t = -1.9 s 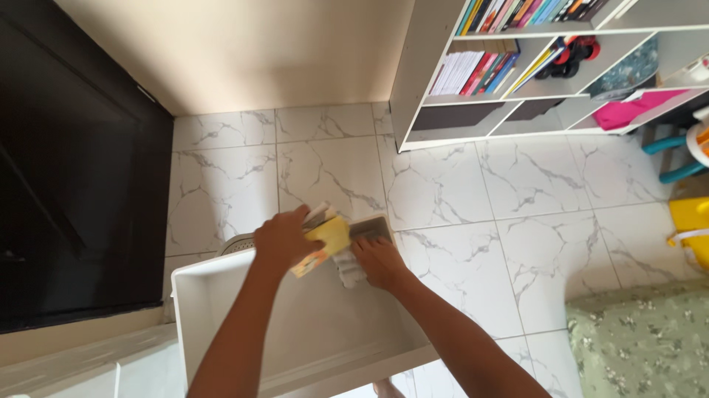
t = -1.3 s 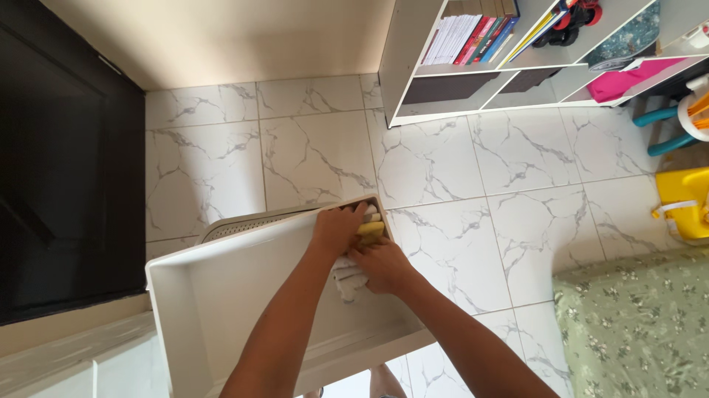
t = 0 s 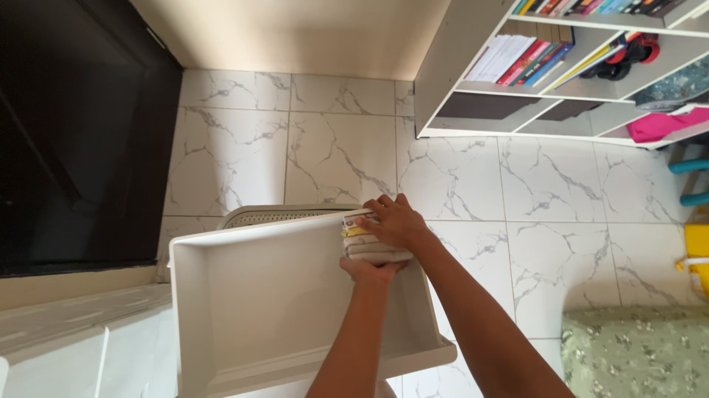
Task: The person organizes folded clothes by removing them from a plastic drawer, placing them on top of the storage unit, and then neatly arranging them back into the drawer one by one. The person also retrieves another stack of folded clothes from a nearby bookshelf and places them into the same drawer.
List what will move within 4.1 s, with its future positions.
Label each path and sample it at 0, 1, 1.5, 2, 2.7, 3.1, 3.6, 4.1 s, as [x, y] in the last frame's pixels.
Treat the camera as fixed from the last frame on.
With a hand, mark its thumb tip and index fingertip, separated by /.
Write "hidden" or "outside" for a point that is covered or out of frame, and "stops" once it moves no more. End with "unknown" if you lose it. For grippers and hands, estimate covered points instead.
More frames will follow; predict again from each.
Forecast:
white folded clothes with panda print: hidden hidden outside outside hidden [189, 293] [391, 278] [387, 267]
left hand: [337, 255]/[365, 227] [335, 219]/[319, 223] [43, 207]/[82, 211] outside unknown
right hand: [357, 223]/[368, 208] [345, 224]/[355, 187] [14, 207]/[29, 139] outside unknown

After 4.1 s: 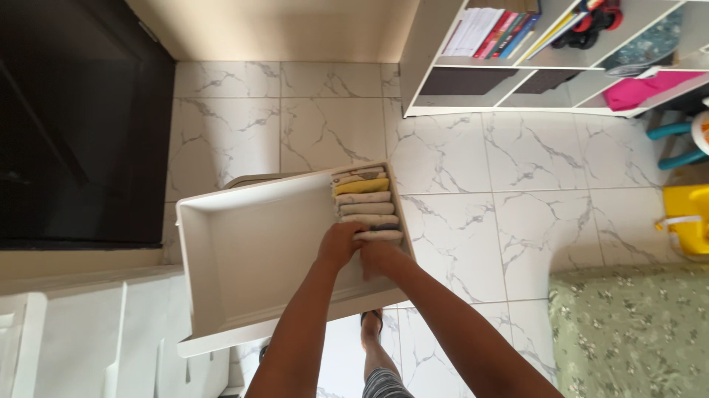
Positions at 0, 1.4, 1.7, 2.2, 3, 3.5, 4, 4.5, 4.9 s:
white folded clothes with panda print: [374, 227] hidden hidden hidden hidden [384, 214] stops
lavender and taupe folded clothes stack: hidden outside outside outside outside outside outside [388, 261] [397, 244]
left hand: [366, 243]/[366, 230] outside outside outside outside outside [65, 163]/[88, 162] [369, 237]/[353, 198] [365, 254]/[363, 221]
right hand: [371, 264]/[368, 252] outside outside outside outside outside [122, 191]/[130, 150] [392, 240]/[385, 194] [414, 243]/[400, 221]

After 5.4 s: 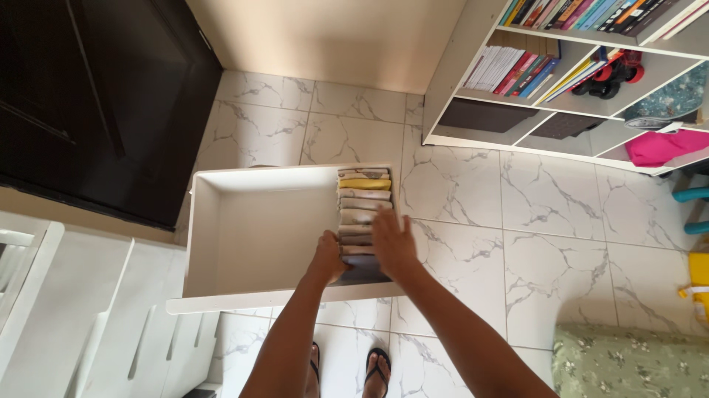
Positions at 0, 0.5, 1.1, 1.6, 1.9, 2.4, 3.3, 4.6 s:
lavender and taupe folded clothes stack: [358, 254] [353, 269] [353, 269] [353, 269] [353, 269] [353, 269] [353, 269] hidden
left hand: [354, 269]/[337, 238] [364, 234]/[337, 232] [345, 230]/[311, 228] [86, 219]/[51, 214] outside outside [635, 138]/[581, 110] outside
right hand: [389, 258]/[377, 220] [383, 259]/[363, 215] [371, 287]/[354, 218] [138, 275]/[89, 181] outside outside [594, 185]/[641, 132] outside

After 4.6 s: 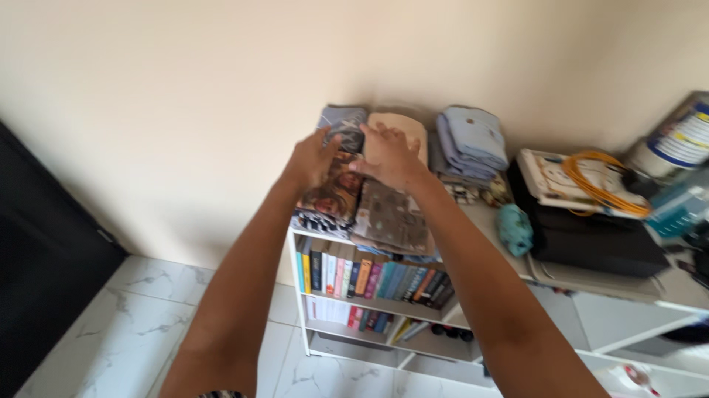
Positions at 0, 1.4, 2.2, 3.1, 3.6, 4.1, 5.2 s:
folded clothes stack with brown face-print top: [332, 196] [306, 200] [255, 127] [270, 124] [214, 143] outside hidden
folded clothes stack with grey X-eyed cartoon top: [345, 125] [345, 125] [355, 132] [351, 124] [289, 125] outside hidden
left hand: [340, 137]/[328, 128] [306, 190]/[303, 215] [251, 124]/[271, 129] [271, 123]/[287, 132] [213, 145]/[233, 150] outside outside
right hand: [351, 170]/[364, 127] [317, 189]/[351, 189] [352, 144]/[352, 165] [354, 142]/[352, 148] [315, 136]/[304, 135] outside/[1, 241] outside

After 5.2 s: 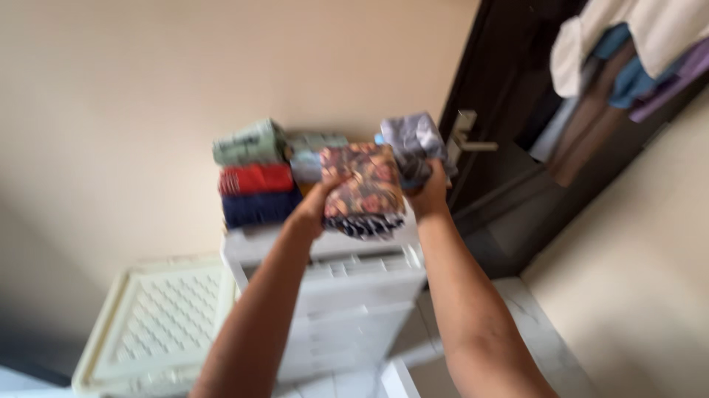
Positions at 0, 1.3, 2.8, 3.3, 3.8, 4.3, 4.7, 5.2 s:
folded clothes stack with brown face-print top: [362, 186] [397, 209] [385, 222] stops
folded clothes stack with grey X-eyed cartoon top: [413, 146] [396, 146] stops
mint folded garment with vehicle print: [315, 145] [315, 145] [334, 110] [394, 161] [406, 197] [406, 196] [402, 197] [388, 175]
pale blue folded garment with animal print: [308, 167] [308, 167] [308, 167] [308, 167] [308, 167] [330, 155] [346, 143] [375, 123]
left hand: [347, 175]/[356, 180] [407, 202]/[391, 208] [338, 113]/[345, 105] [393, 134]/[386, 143] [419, 175]/[412, 167] [362, 177]/[355, 157] [339, 161]/[348, 144] [384, 122]/[403, 118]
right hand: [435, 154]/[412, 149] [415, 161]/[432, 173] [357, 130]/[388, 102] [432, 148]/[425, 167] [426, 187]/[434, 180] [434, 178]/[441, 187] [427, 179]/[429, 189] [407, 125]/[426, 114]

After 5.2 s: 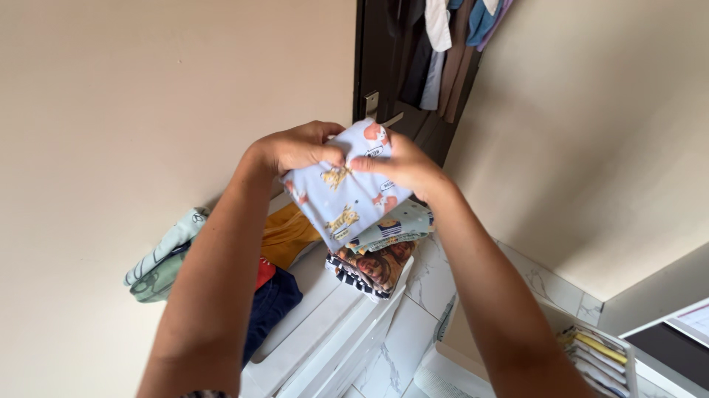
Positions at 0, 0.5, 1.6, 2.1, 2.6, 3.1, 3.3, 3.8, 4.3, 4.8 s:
mint folded garment with vehicle print: [393, 228] [393, 228] [412, 209] [557, 281] [533, 323] [528, 322] [528, 318] [536, 320] stops
pale blue folded garment with animal print: [347, 184] [379, 208] [402, 173] [556, 252] [499, 346] [494, 345] [492, 342] stops
left hand: [331, 166]/[339, 148] [353, 191]/[305, 190] [375, 148]/[343, 163] [537, 226]/[498, 212] [494, 339]/[494, 310] [491, 342]/[487, 314] [502, 344]/[485, 314] [511, 340]/[504, 316] [507, 338]/[503, 311] [484, 232]/[472, 204]
right hand: [360, 159]/[363, 135] [380, 181]/[405, 191] [419, 150]/[409, 157] [587, 257]/[577, 251] [518, 362]/[540, 341] [525, 362]/[546, 339] [518, 358]/[540, 327] [510, 352]/[528, 320] [512, 358]/[539, 327] [465, 239]/[478, 213]

